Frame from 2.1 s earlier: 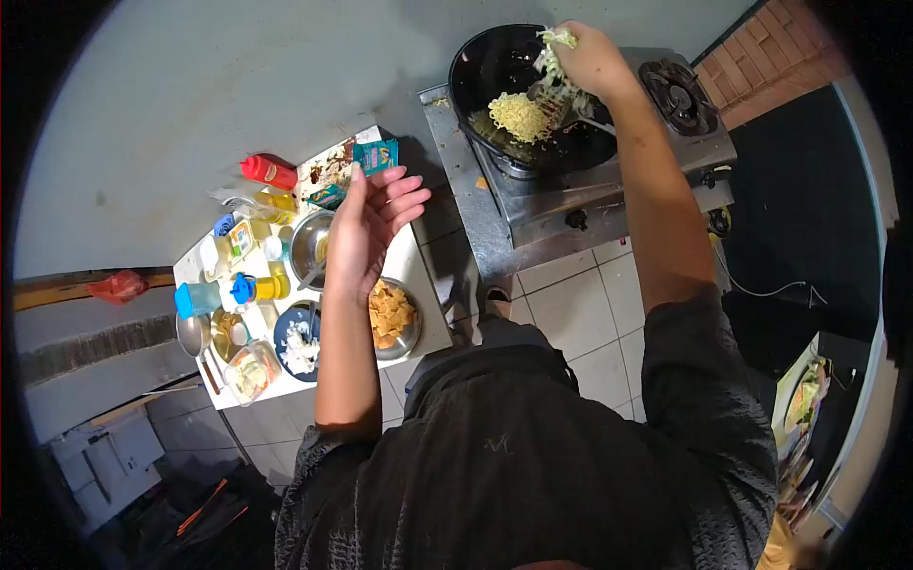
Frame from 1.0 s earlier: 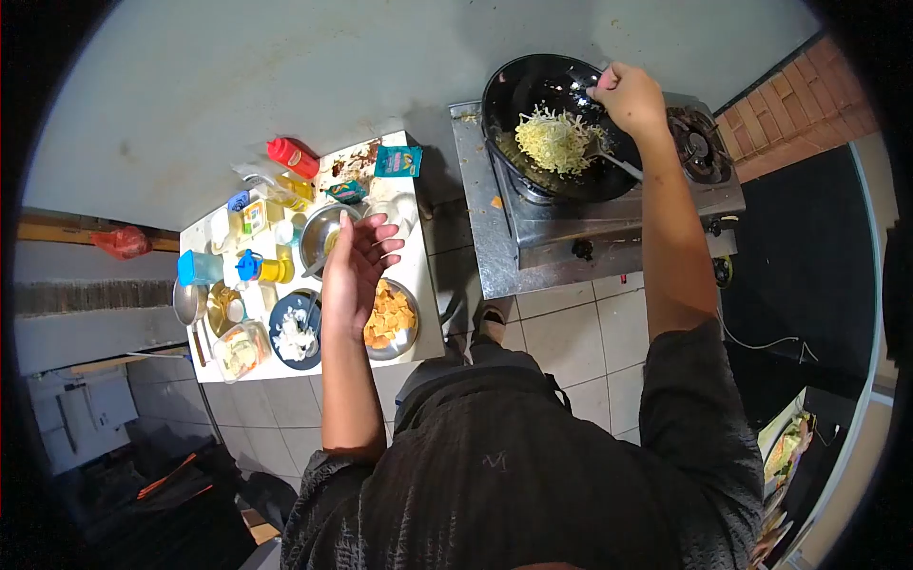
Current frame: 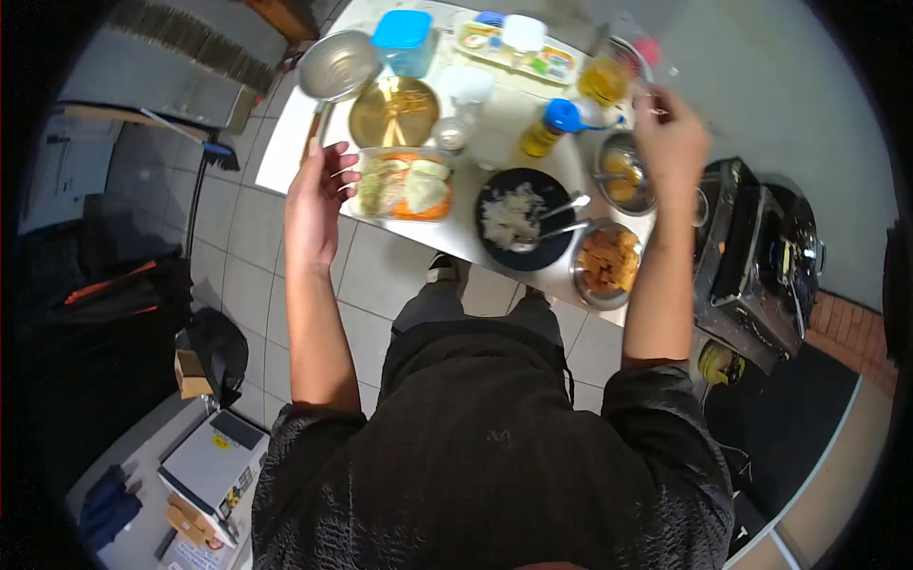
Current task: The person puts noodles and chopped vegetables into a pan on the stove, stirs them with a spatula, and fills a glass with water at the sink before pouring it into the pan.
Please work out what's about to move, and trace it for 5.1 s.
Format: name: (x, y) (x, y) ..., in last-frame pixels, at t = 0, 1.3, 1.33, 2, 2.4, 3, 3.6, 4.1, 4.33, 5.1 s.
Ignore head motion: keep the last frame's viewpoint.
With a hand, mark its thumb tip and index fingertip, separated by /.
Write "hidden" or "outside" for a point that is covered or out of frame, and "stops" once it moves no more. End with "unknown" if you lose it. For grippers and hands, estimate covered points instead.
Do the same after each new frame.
handful of shredded cabbage: hidden hidden hidden (409, 156) (482, 128) (811, 266) (784, 253) (784, 253) hidden hidden
left hand: (314, 146)/(347, 148) (228, 259)/(250, 254) (229, 260)/(252, 254) (259, 229)/(282, 228) (396, 125)/(433, 141) (792, 252)/(783, 268) (795, 258)/(783, 264) (745, 240)/(737, 241) (638, 198)/(635, 200) (254, 222)/(272, 217)
right hand: (640, 95)/(650, 91) (367, 201)/(370, 179) (367, 199)/(370, 178) (374, 163)/(390, 156) (457, 115)/(456, 129) (832, 281)/(827, 283) (835, 266)/(835, 258) (829, 272)/(835, 264) (821, 227)/(826, 225) (398, 169)/(403, 163)

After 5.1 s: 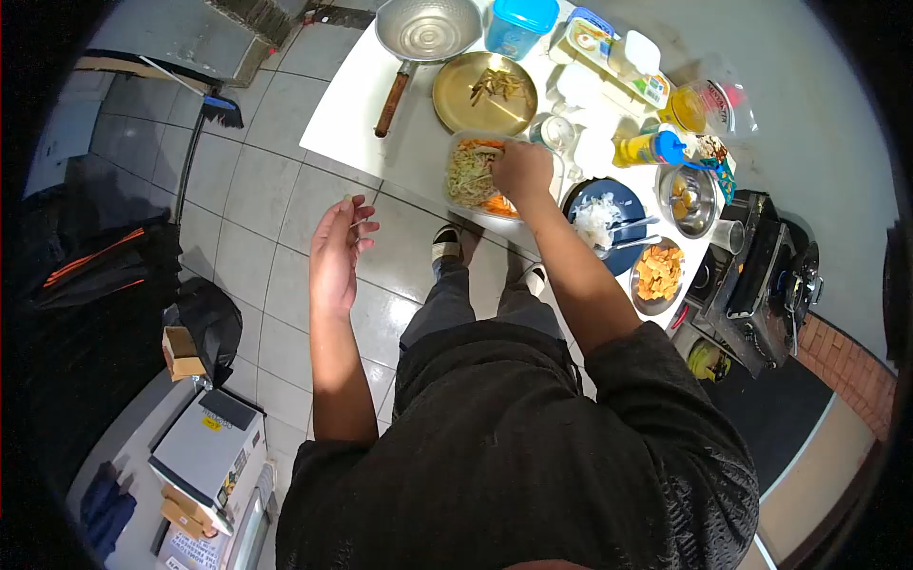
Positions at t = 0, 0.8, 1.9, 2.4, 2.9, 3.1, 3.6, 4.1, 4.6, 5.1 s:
handful of carrot strips: hidden hidden hidden (509, 158) (603, 162) (697, 196) (830, 308) (816, 283) (790, 283) (790, 283)
left hand: (345, 205)/(363, 199) (362, 180)/(380, 180) (347, 188)/(364, 187) (402, 171)/(414, 174) (574, 159)/(580, 168) (688, 199)/(682, 206) (789, 304)/(779, 302) (800, 315)/(789, 310) (801, 313)/(790, 306) (771, 288)/(765, 290)
right hand: (502, 160)/(507, 155) (467, 161)/(504, 150) (476, 151)/(491, 153) (507, 160)/(516, 166) (632, 179)/(621, 181) (743, 230)/(720, 221) (836, 322)/(829, 318) (827, 299)/(826, 294) (828, 302)/(830, 295) (841, 301)/(848, 298)

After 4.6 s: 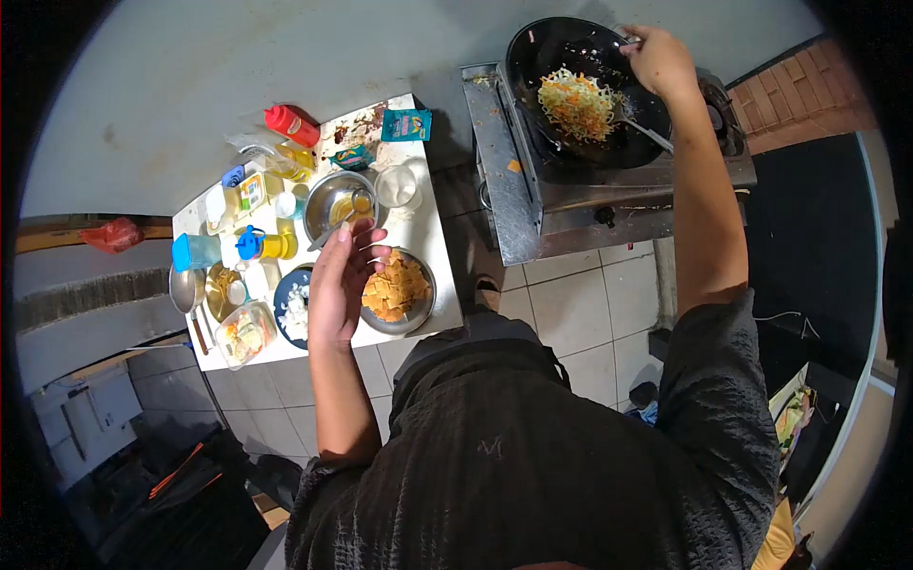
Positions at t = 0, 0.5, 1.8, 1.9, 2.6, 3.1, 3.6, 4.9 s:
handful of carrot strips: hidden hidden (252, 322) (251, 322) (249, 321) (227, 316) (304, 204) (572, 107)
left hand: (342, 231)/(370, 222) (257, 293)/(274, 291) (189, 420)/(194, 414) (187, 416)/(192, 411) (185, 410)/(190, 404) (184, 373)/(193, 367) (212, 304)/(254, 290) (340, 246)/(366, 235)
right hand: (620, 45)/(618, 33) (544, 22)/outside (233, 345)/(230, 328) (229, 346)/(229, 331) (226, 341)/(227, 335) (193, 349)/(200, 343) (237, 252)/(248, 236) (626, 49)/(627, 42)

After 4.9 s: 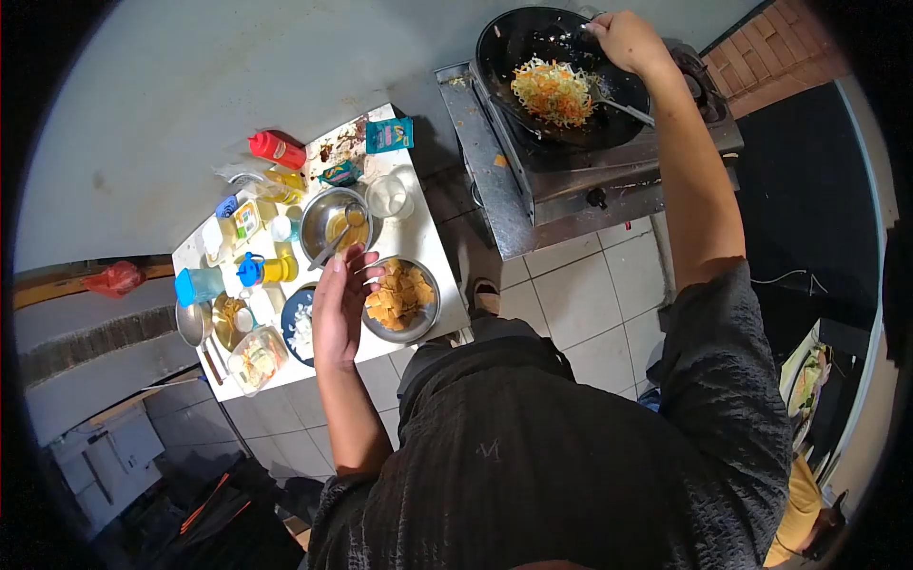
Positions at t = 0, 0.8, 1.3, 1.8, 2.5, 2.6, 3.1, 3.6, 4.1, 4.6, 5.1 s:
slotted metal spatula: (615, 105) (615, 105) (615, 105) (615, 105) (624, 76) (628, 51) (603, 63) (623, 33) (607, 69) (633, 41) (606, 69)
left hand: (335, 261)/(360, 246) (336, 296)/(359, 281) (288, 346)/(308, 332) (263, 356)/(288, 358) (512, 142)/(502, 134) (514, 134)/(504, 130) (512, 102)/(502, 122) stops
right hand: (591, 30)/(591, 23) (601, 43)/(611, 34) (597, 62)/(601, 30) (620, 106)/(638, 83) (644, 83)/(658, 86) (654, 60)/(665, 64) (630, 58)/(639, 60) (646, 35)/(652, 37) (642, 73)/(655, 71) (661, 47)/(661, 49) (639, 61)/(648, 64)

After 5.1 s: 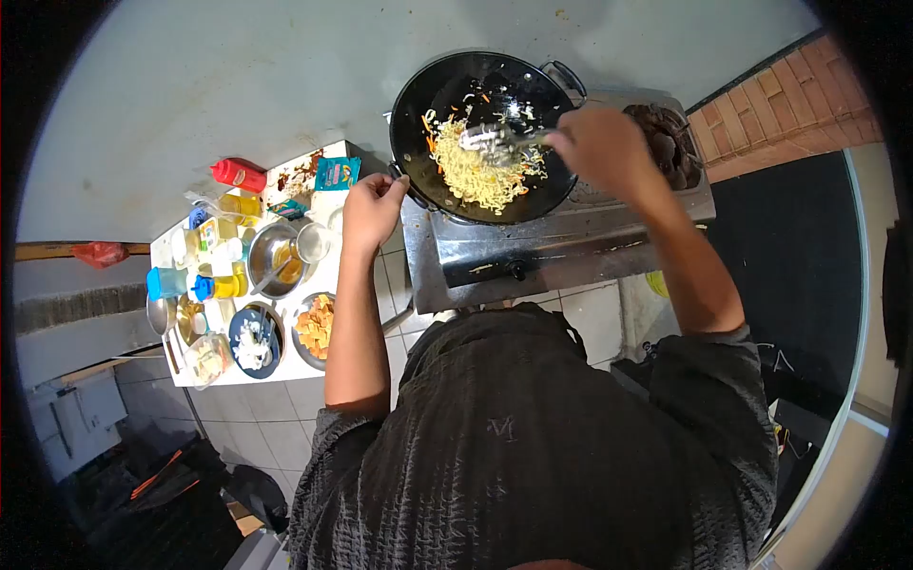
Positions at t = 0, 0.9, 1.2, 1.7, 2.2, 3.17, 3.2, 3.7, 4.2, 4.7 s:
slotted metal spatula: (516, 141) (523, 125) (505, 124) (513, 107) (495, 73) (523, 142) (525, 135) (528, 141) (508, 176) (508, 176)
left hand: (403, 179)/(396, 197) (405, 177)/(398, 196) (403, 177)/(396, 194) (404, 178)/(393, 194) (403, 176)/(391, 193) (405, 179)/(399, 194) (405, 179)/(399, 193) (391, 200)/(388, 212) (325, 281)/(321, 295) (217, 348)/(224, 354)
right hand: (552, 134)/(570, 135) (550, 115)/(560, 110) (525, 129)/(544, 127) (544, 104)/(547, 108) (519, 76)/(529, 72) (574, 169)/(577, 163) (575, 166)/(576, 160) (581, 206)/(577, 173) (537, 172)/(550, 170) (369, 216)/(369, 190)

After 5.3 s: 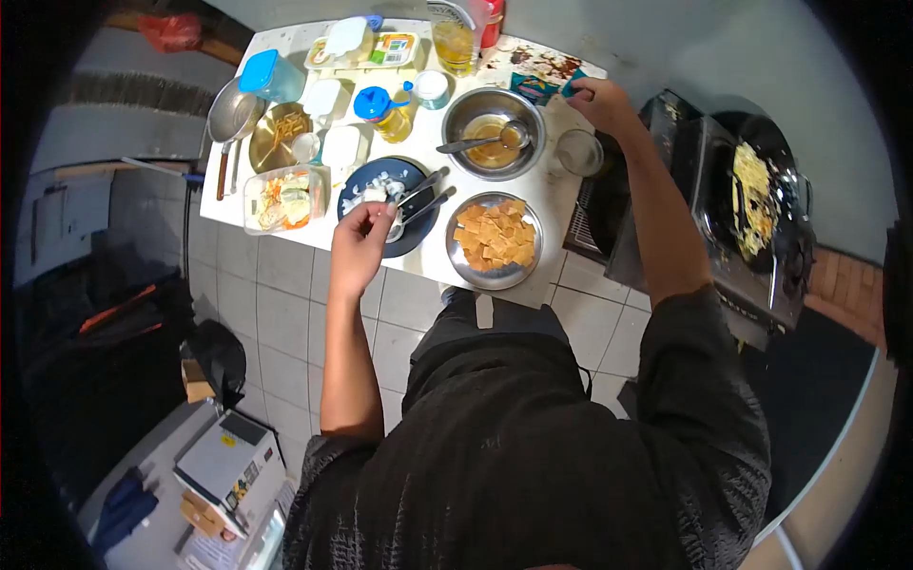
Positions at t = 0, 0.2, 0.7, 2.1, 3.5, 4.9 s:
teal Bango soy sauce pouch: (534, 88) (534, 88) (541, 79) (789, 334) (820, 357) (562, 94)
small flat teal sachet: (575, 84) (581, 87) (595, 93) stops
left hand: (393, 209)/(394, 214) (379, 230)/(381, 235) (383, 243)/(385, 249) (615, 232)/(609, 232) (741, 253)/(733, 254) (417, 203)/(418, 212)
right hand: (568, 101)/(571, 84) (546, 96)/(548, 79) (543, 89)/(555, 86) (804, 349)/(804, 339) (829, 370)/(827, 364) (572, 106)/(585, 103)

